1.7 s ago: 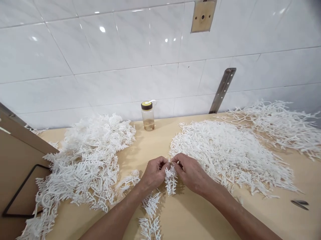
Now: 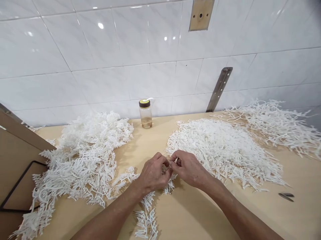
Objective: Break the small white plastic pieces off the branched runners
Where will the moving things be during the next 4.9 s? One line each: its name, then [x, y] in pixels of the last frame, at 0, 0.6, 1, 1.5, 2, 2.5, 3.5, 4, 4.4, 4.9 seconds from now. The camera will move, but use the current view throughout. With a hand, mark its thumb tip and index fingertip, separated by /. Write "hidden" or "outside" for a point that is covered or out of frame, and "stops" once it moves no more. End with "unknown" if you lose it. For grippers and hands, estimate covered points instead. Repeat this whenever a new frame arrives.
white branched plastic runner: [169, 185] [163, 178] [167, 181] [167, 173] [167, 171] [165, 170] [170, 169] [170, 170] [161, 171] [163, 170]
left hand: [169, 168]/[168, 168] [168, 164]/[164, 168] [169, 168]/[167, 171] [169, 160]/[166, 162] [169, 158]/[166, 154] [167, 154]/[165, 158] [165, 161]/[167, 163] [165, 160]/[168, 161] [161, 153]/[160, 156] [165, 153]/[165, 147]
right hand: [174, 163]/[172, 166] [170, 159]/[169, 162] [178, 148]/[177, 150] [169, 159]/[167, 158] [170, 156]/[169, 156] [168, 155]/[169, 156] [171, 155]/[170, 157] [172, 155]/[170, 158] [166, 162]/[164, 164] [168, 158]/[167, 160]

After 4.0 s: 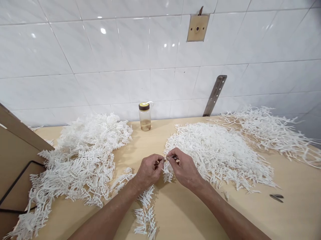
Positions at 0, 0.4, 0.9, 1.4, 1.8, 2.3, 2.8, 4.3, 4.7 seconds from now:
white branched plastic runner: [168, 171] [159, 172] [161, 171] [168, 174] [162, 163] [162, 160] [163, 158] [162, 160] [165, 161]
left hand: [163, 162]/[166, 163] [159, 155]/[159, 158] [164, 155]/[164, 149] [168, 168]/[166, 169] [161, 155]/[157, 160] [162, 153]/[156, 157] [161, 152]/[155, 156] [162, 153]/[157, 159] [164, 156]/[159, 159]
right hand: [170, 157]/[168, 160] [165, 163]/[162, 165] [166, 160]/[165, 161] [168, 156]/[169, 155] [167, 163]/[166, 159] [169, 160]/[169, 160] [170, 155]/[174, 159] [167, 158]/[167, 161] [168, 154]/[171, 156]

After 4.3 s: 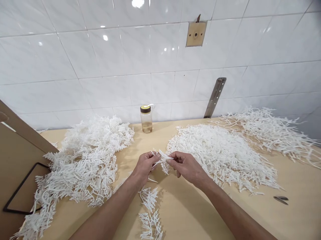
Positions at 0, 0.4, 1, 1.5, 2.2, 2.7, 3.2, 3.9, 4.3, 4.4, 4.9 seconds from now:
white branched plastic runner: [164, 161] [167, 162] [160, 156] [164, 157] [163, 166] [162, 165] [163, 167] [161, 166] [161, 166] [162, 167] [164, 170]
left hand: [164, 154]/[159, 160] [165, 157]/[161, 160] [159, 151]/[154, 159] [160, 151]/[156, 160] [169, 159]/[165, 162] [166, 156]/[162, 163] [168, 158]/[162, 162] [166, 157]/[161, 165] [165, 156]/[160, 164] [166, 157]/[162, 165] [168, 162]/[164, 168]
right hand: [168, 159]/[169, 162] [170, 156]/[173, 158] [164, 174]/[165, 176] [177, 151]/[177, 157] [171, 157]/[168, 158] [171, 158]/[170, 159] [169, 159]/[169, 164] [229, 204]/[190, 204] [171, 154]/[170, 158] [169, 156]/[168, 158] [169, 161]/[168, 166]

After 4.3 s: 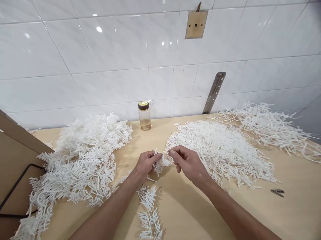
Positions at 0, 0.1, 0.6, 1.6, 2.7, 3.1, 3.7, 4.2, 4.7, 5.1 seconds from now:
white branched plastic runner: [160, 164] [161, 165] [164, 168] [166, 170] [164, 169] [163, 169] [163, 170] [162, 170] [164, 167] [163, 167]
left hand: [164, 154]/[159, 162] [166, 155]/[161, 163] [167, 160]/[163, 166] [171, 161]/[164, 168] [169, 158]/[163, 166] [170, 159]/[162, 166] [170, 159]/[163, 166] [168, 158]/[161, 166] [169, 157]/[163, 166] [167, 156]/[163, 163]
right hand: [171, 152]/[169, 156] [169, 154]/[167, 155] [168, 158]/[168, 163] [184, 147]/[183, 150] [168, 159]/[168, 162] [169, 160]/[168, 163] [169, 159]/[168, 162] [168, 160]/[167, 163] [181, 150]/[181, 150] [169, 159]/[167, 159]

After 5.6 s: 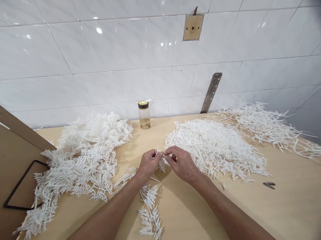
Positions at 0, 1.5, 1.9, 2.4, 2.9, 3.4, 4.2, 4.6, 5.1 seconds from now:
left hand: [164, 152]/[158, 160] [165, 154]/[159, 161] [163, 155]/[161, 161] [162, 149]/[159, 159] [166, 153]/[164, 156] [166, 156]/[162, 163] [164, 156]/[162, 163] [164, 154]/[162, 160] [165, 158]/[160, 165]
right hand: [168, 156]/[165, 156] [168, 158]/[166, 159] [176, 153]/[175, 155] [170, 152]/[168, 150] [168, 154]/[169, 156] [169, 157]/[169, 159] [178, 152]/[178, 155] [172, 151]/[170, 151] [171, 160]/[168, 163]

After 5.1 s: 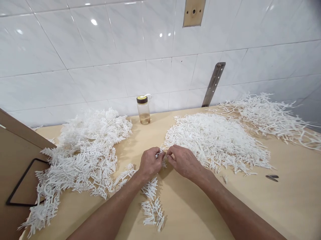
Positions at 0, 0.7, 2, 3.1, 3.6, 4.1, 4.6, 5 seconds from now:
white branched plastic runner: [164, 160] [163, 155] [161, 156] [161, 157] [163, 159] [162, 155] [161, 156] [161, 153]
left hand: [165, 153]/[160, 160] [162, 153]/[158, 159] [165, 147]/[163, 153] [166, 147]/[161, 155] [167, 151]/[163, 157] [165, 147]/[162, 154] [162, 142]/[162, 153] [159, 140]/[161, 149]
right hand: [171, 155]/[169, 158] [169, 154]/[167, 156] [170, 149]/[167, 149] [170, 153]/[167, 151] [169, 152]/[169, 156] [178, 146]/[178, 148] [166, 150]/[165, 146] [168, 149]/[170, 152]

